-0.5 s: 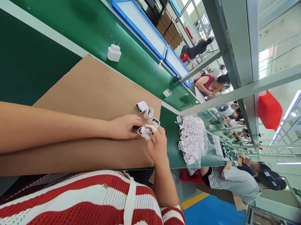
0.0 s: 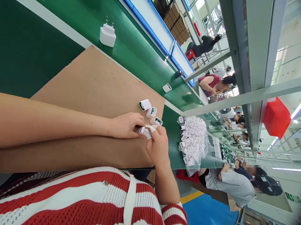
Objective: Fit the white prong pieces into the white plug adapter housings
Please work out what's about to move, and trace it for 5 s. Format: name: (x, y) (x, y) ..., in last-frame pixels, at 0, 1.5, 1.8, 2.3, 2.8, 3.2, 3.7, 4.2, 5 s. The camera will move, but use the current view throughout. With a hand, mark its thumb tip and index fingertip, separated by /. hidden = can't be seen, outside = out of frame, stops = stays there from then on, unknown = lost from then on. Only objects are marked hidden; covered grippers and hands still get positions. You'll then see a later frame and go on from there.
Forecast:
white adapter housing: (143, 131) (145, 66) (140, 62) (130, 53) stops
white adapter housing: (167, 88) (167, 88) (167, 88) (160, 107) (144, 134) (141, 132) (138, 130) stops
white prong piece: (148, 131) (147, 64) (142, 58) (132, 46) (132, 46) (132, 46) (132, 46) (132, 46) hidden
white prong piece: hidden (185, 123) (189, 121) (187, 128) (163, 141) (147, 133) (143, 130) stops
left hand: (145, 135)/(138, 133) (149, 69)/(142, 64) (151, 75)/(160, 63) (157, 106)/(152, 103) (143, 136)/(137, 130) (143, 136)/(135, 134) (142, 135)/(134, 135) stops
right hand: (151, 136)/(144, 129) (180, 125)/(179, 120) (178, 119)/(182, 117) (176, 123)/(175, 119) (155, 138)/(156, 131) (148, 135)/(144, 130) (148, 134)/(142, 134) (147, 133)/(142, 136) (148, 133)/(144, 137)

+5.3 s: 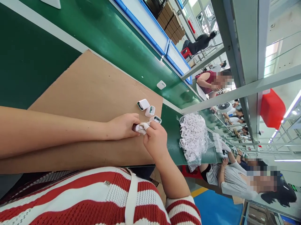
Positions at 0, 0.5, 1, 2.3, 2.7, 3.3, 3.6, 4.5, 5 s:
white adapter housing: (138, 128) (135, 120) hidden (63, 10) stops
white adapter housing: (161, 85) (161, 85) (161, 85) (148, 131) (147, 130) (164, 119) (149, 71) (173, 170) (177, 139)
white prong piece: (142, 128) (134, 118) hidden outside stops
white prong piece: hidden hidden (183, 127) (157, 132) (152, 130) (171, 120) (152, 68) (194, 146) (189, 127)
left hand: (142, 133)/(133, 133) (146, 126)/(141, 123) unknown
right hand: (147, 130)/(145, 136) (169, 123)/(172, 115) (179, 129)/(177, 125) (154, 131)/(154, 126) (152, 133)/(148, 128) (177, 130)/(178, 125) (180, 133)/(181, 128) unknown

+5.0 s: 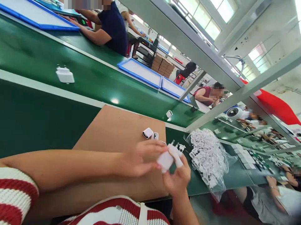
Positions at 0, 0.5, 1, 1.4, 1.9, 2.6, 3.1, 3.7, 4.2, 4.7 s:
white adapter housing: (165, 161) (149, 105) (112, 101) stops
white adapter housing: (169, 114) (169, 114) (167, 111) (173, 112) (149, 159) (146, 157) (153, 161) (95, 97) stops
white adapter housing: (148, 133) (148, 133) (148, 133) (148, 133) (148, 133) (148, 133) (148, 133) (148, 133) (147, 133) (144, 141)
white prong piece: (171, 148) (148, 101) (139, 98) stops
white prong piece: (181, 148) (182, 148) (181, 142) (180, 144) (156, 156) (149, 156) (153, 159) (147, 108) stops
white prong piece: hidden hidden hidden hidden hidden hidden hidden (188, 155) (173, 156) (161, 162)
left hand: (160, 170)/(169, 153) (145, 106)/(142, 101) (164, 115)/(159, 109) (164, 112)/(161, 110) (148, 162)/(149, 156) (150, 160)/(146, 161) (149, 156)/(150, 154) (145, 109)/(140, 98) (149, 137)/(150, 133) (146, 144)/(146, 141)
right hand: (163, 165)/(167, 152) (182, 148)/(186, 144) (180, 141)/(180, 139) (178, 142)/(177, 140) (162, 157)/(158, 151) (155, 161)/(151, 163) (164, 158)/(168, 145) (186, 155)/(186, 153) (175, 157)/(175, 150) (163, 166)/(157, 159)

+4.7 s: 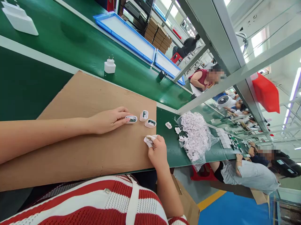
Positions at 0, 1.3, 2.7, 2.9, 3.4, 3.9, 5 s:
white adapter housing: (131, 119) (130, 125) hidden (120, 76) stops
white adapter housing: (144, 116) (144, 116) (144, 116) (144, 116) (133, 130) (130, 132) (122, 130)
white prong piece: (149, 140) (133, 122) hidden (121, 70) stops
white prong piece: hidden hidden (182, 134) (178, 129) (163, 130) (111, 126) (107, 120)
left hand: (133, 120)/(134, 119) (131, 128)/(124, 130) unknown
right hand: (151, 144)/(145, 137) (136, 129)/(129, 127) (176, 133)/(176, 131) (174, 130)/(175, 128) (157, 130)/(158, 125) (141, 134)/(137, 131) (141, 133)/(136, 137)

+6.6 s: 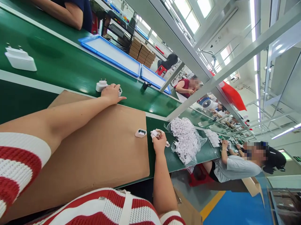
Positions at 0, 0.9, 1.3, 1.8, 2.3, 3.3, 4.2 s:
white adapter housing: (119, 91) (129, 144) (130, 145) (130, 145) (130, 144) hidden (134, 157)
white prong piece: (154, 134) (139, 143) (130, 142) (129, 141) (130, 141) hidden (144, 154)
left hand: (130, 94)/(120, 88) (126, 148)/(131, 138) (126, 147)/(124, 148) (126, 147)/(121, 150) (127, 146)/(122, 148) unknown
right hand: (152, 134)/(155, 130) (136, 145)/(137, 140) (134, 145)/(127, 142) (133, 143)/(129, 146) (134, 145)/(130, 145) (152, 150)/(155, 140) (138, 158)/(149, 142)

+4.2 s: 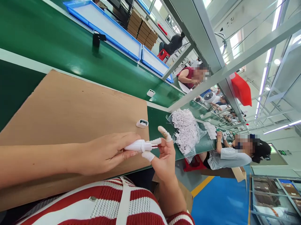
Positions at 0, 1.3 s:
white adapter housing: (135, 146) (130, 157)
white prong piece: (148, 146) (144, 156)
left hand: (136, 149)/(137, 151) (131, 161)/(123, 167)
right hand: (142, 150)/(154, 134) (136, 159)/(137, 154)

